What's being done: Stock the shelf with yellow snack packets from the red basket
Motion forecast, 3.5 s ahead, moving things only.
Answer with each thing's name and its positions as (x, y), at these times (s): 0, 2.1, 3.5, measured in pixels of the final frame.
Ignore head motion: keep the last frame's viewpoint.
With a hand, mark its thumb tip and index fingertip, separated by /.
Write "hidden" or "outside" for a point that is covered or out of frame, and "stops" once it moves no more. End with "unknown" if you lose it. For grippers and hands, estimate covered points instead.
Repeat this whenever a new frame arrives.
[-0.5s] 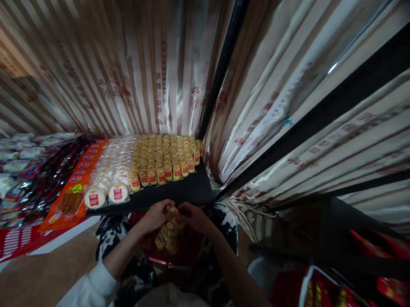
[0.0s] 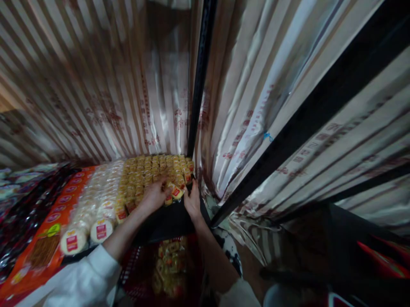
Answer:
yellow snack packet: (176, 191) hidden (191, 163)
left hand: (170, 188)/(168, 179) (193, 170)/(194, 172) (191, 168)/(194, 162)

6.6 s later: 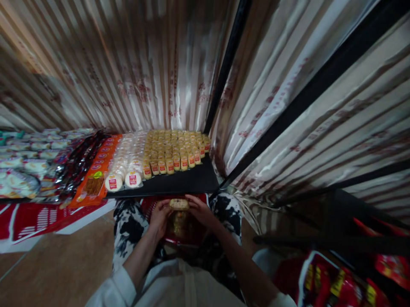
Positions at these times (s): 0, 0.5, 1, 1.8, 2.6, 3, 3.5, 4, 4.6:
yellow snack packet: (179, 204) (183, 201) (184, 196) (201, 160) (206, 153) (209, 150) stops
left hand: (172, 207)/(169, 202) (174, 205)/(176, 204) (181, 201)/(177, 196) (198, 158)/(200, 151) (206, 151)/(210, 145) (210, 147)/(213, 141) (208, 144)/(211, 141) (208, 146)/(210, 144) (208, 146)/(210, 147)
right hand: (189, 209)/(184, 197) (190, 201)/(187, 194) (192, 194)/(188, 195) (205, 176)/(204, 167) (207, 163)/(206, 155) (209, 161)/(209, 154) (207, 160)/(209, 152) stops

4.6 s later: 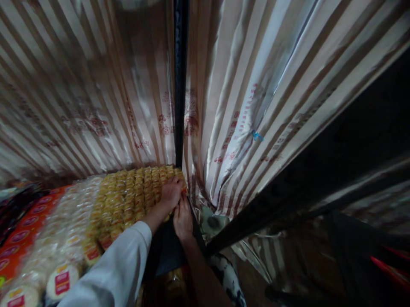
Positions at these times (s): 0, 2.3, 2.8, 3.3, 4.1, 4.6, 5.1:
yellow snack packet: hidden (156, 292) (141, 301) outside outside (160, 282) (176, 230)
right hand: (179, 206)/(180, 194) (162, 285)/(157, 283) (153, 295)/(148, 282) outside (165, 297)/(163, 302) (160, 265)/(161, 264) (177, 239)/(177, 225)

